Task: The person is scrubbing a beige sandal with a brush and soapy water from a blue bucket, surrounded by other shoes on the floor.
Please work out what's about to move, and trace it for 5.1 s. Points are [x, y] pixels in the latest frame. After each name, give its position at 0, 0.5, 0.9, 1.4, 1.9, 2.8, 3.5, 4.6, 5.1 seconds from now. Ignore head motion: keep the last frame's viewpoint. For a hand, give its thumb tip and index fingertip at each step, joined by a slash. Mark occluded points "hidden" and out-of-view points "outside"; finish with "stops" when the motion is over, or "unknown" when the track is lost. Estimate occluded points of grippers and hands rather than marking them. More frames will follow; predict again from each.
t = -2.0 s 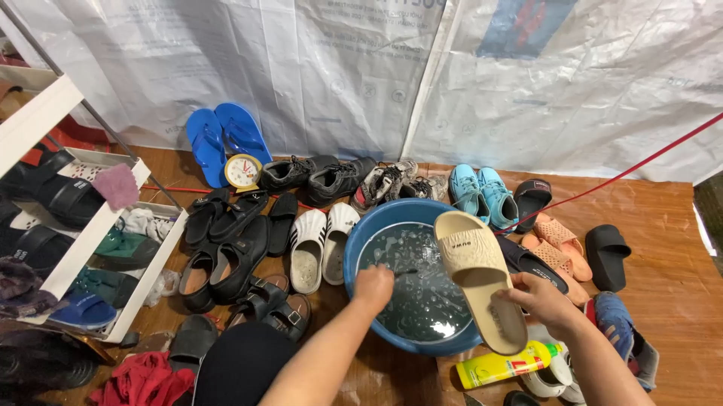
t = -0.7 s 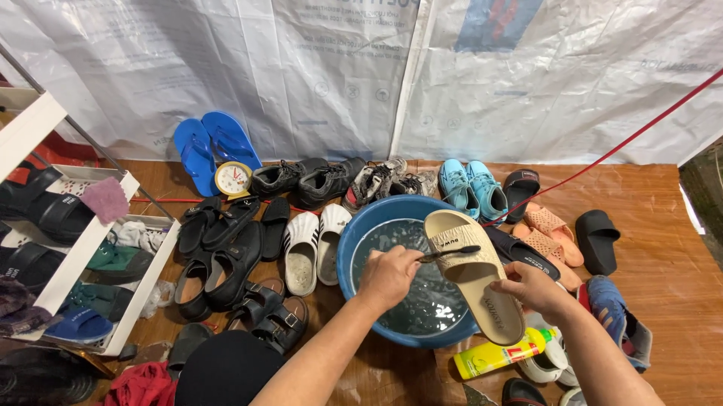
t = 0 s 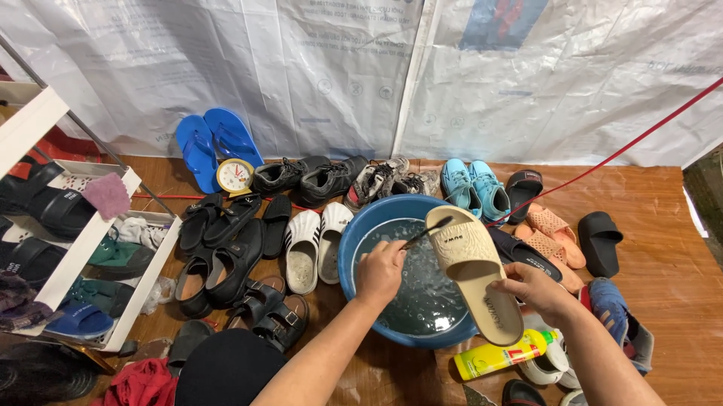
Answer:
beige slide sandal: [474, 274] [476, 272] [474, 269] [473, 264] [471, 270] [468, 267] [464, 266] [443, 275] [461, 275]
black toothbrush: [424, 233] [435, 239] [439, 238] [435, 241] [434, 242] [408, 239] [414, 240] [403, 246] [424, 244]
left hand: [405, 253]/[405, 245] [410, 258]/[413, 251] [415, 263]/[420, 255] [416, 263]/[420, 259] [412, 260]/[416, 257] [399, 265]/[404, 263] [420, 265]/[421, 281] [439, 281]/[418, 279] [421, 270]/[422, 289]
right hand: [487, 285]/[495, 278] [490, 282]/[497, 277] [491, 282]/[492, 282] [496, 272]/[494, 278] [492, 271]/[487, 281] [492, 270]/[479, 281] [489, 267]/[477, 278] [445, 287]/[457, 291] [469, 285]/[481, 276]

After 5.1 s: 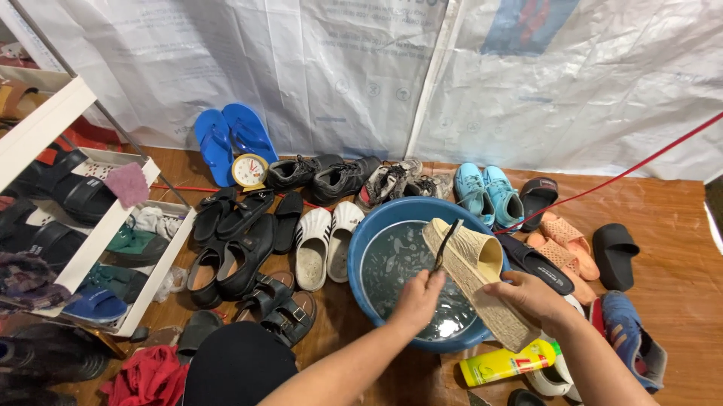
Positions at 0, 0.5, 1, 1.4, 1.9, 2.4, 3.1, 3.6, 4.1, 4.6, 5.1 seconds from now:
beige slide sandal: [480, 280] [496, 278] [505, 288] [514, 295] [521, 303] [518, 281] [512, 290] [513, 292] [509, 293] [511, 298] [511, 305]
black toothbrush: [444, 246] [441, 242] [433, 239] [421, 273] [413, 288] [465, 263] [418, 257] [440, 259] [468, 261] [438, 249] [407, 251]
left hand: [440, 272]/[439, 292] [415, 262]/[418, 260] [409, 260]/[411, 261] [401, 285]/[400, 290] [394, 294]/[390, 295] [431, 274]/[435, 268] [396, 274]/[396, 277] [395, 297]/[393, 300] [435, 263]/[436, 262] [413, 248]/[410, 245] [389, 250]/[383, 251]
right hand: [488, 291]/[501, 283] [515, 289]/[512, 279] [526, 301]/[522, 286] [541, 311]/[529, 297] [545, 316]/[533, 302] [539, 291]/[531, 291] [536, 300]/[532, 292] [536, 304]/[533, 294] [508, 302]/[528, 280] [517, 314]/[537, 279] [518, 318]/[539, 277]

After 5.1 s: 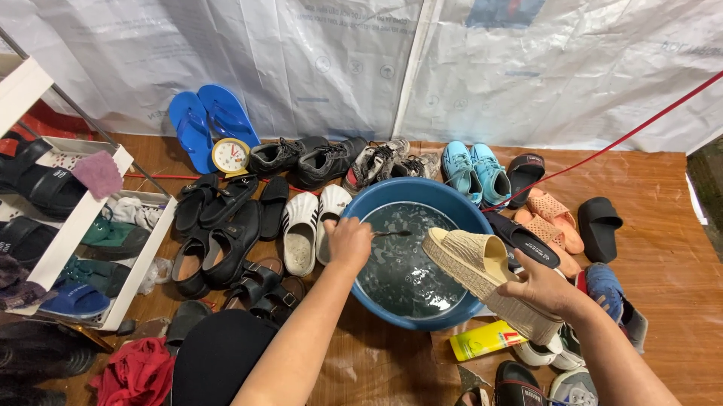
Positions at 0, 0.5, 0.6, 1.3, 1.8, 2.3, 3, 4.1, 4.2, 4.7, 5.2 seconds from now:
beige slide sandal: [490, 280] [493, 281] [494, 279] [484, 268] [482, 267] [477, 266] [483, 266] [481, 265] [481, 261] [472, 242] [476, 249]
black toothbrush: [389, 233] [397, 296] [394, 276] [399, 218] [410, 220] [412, 219] [422, 232] [398, 225] [395, 221] [411, 222] [411, 231]
left hand: [371, 233]/[365, 235] [379, 280]/[376, 283] [370, 272]/[371, 277] [374, 218]/[370, 221] [384, 226]/[380, 229] [385, 229]/[387, 235] [398, 237]/[397, 242] [380, 236]/[377, 247] [376, 235]/[372, 249] [384, 235]/[380, 239] [385, 236]/[381, 242]
right hand: [497, 292]/[517, 252] [507, 294]/[524, 252] [507, 292]/[525, 251] [503, 282]/[512, 244] [500, 287]/[514, 236] [494, 289]/[510, 231] [504, 269]/[507, 254] [507, 280]/[508, 243] [507, 284]/[506, 238] [502, 286]/[509, 219] [505, 292]/[514, 221]

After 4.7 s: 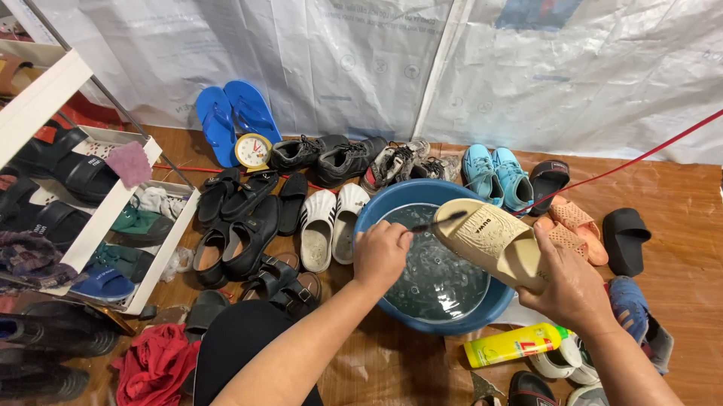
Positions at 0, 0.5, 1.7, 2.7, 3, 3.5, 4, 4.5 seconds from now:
beige slide sandal: [497, 246] [500, 254] [510, 261] [502, 270] [500, 270] [497, 272] [492, 272] [489, 265]
black toothbrush: [436, 222] [435, 231] [408, 221] [435, 249] [444, 261] [441, 265] [431, 259] [418, 254]
left hand: [408, 234]/[403, 237] [407, 235]/[402, 240] [389, 239]/[388, 240] [419, 261]/[419, 259] [430, 269]/[430, 266] [427, 271]/[428, 266] [414, 271]/[415, 268] [400, 270]/[397, 270]
right hand: [526, 293]/[538, 225] [528, 299]/[542, 227] [536, 303]/[547, 235] [523, 309]/[532, 237] [524, 308]/[533, 237] [522, 310]/[524, 238] [520, 309]/[505, 240] [520, 303]/[510, 233]

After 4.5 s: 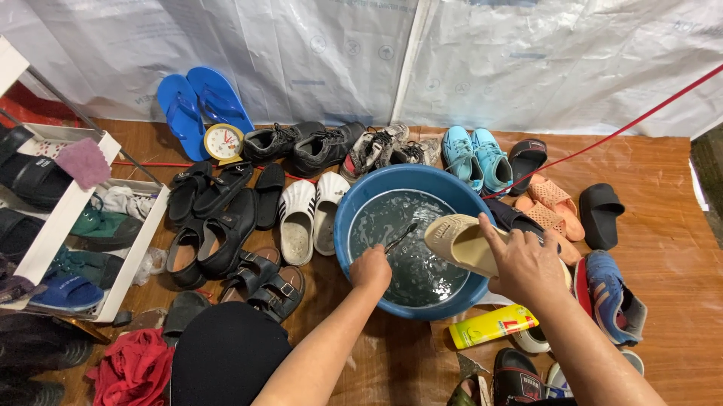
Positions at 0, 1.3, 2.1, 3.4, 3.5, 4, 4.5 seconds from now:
beige slide sandal: [469, 245] [469, 235] [445, 231] [447, 254] [443, 254] [448, 249] [448, 248]
black toothbrush: [399, 238] [410, 221] [421, 196] [391, 209] [407, 221] [411, 223] [380, 209]
left hand: [382, 255]/[380, 256] [385, 241]/[387, 240] [430, 235]/[412, 230] [368, 224]/[359, 229] [383, 235]/[378, 239] [378, 236]/[377, 238] [363, 223]/[362, 226]
right hand: [500, 280]/[488, 211] [501, 274]/[498, 208] [465, 254]/[493, 231] [395, 256]/[402, 259] [397, 257]/[402, 261] [404, 251]/[409, 255] [431, 255]/[421, 249]

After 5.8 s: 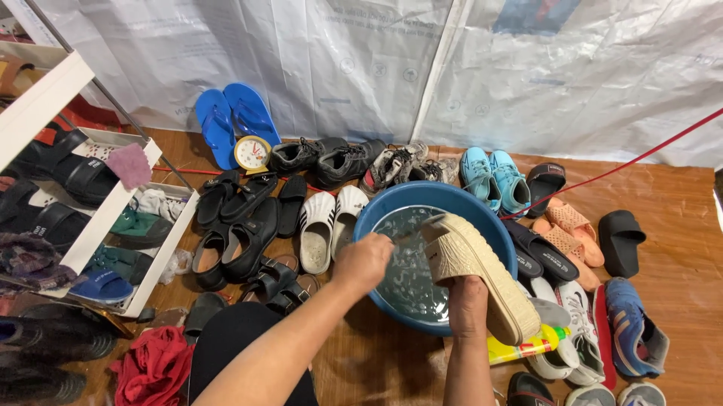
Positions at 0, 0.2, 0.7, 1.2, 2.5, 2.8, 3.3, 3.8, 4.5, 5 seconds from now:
beige slide sandal: [481, 273] [477, 271] [473, 272] [465, 271] [457, 268] [462, 271] [453, 270] [456, 261] [451, 270] [452, 266]
black toothbrush: [415, 233] [440, 255] [434, 245] [415, 236] [438, 264] [429, 242] [436, 250] [445, 262] [429, 239] [414, 222]
left hand: [389, 240]/[385, 255] [407, 261]/[398, 271] [404, 258]/[398, 261] [389, 247]/[382, 259] [406, 273]/[400, 273] [400, 256]/[396, 259] [403, 263]/[400, 266] [410, 270]/[405, 274] [398, 255]/[394, 256] [390, 243]/[386, 245]
right hand: [476, 278]/[456, 252] [479, 275]/[454, 251] [504, 281]/[454, 255] [518, 287]/[463, 251] [514, 267]/[478, 250] [528, 269]/[494, 254] [469, 276]/[476, 266] [457, 268]/[457, 260] [489, 263]/[482, 260] [492, 266]/[487, 264]

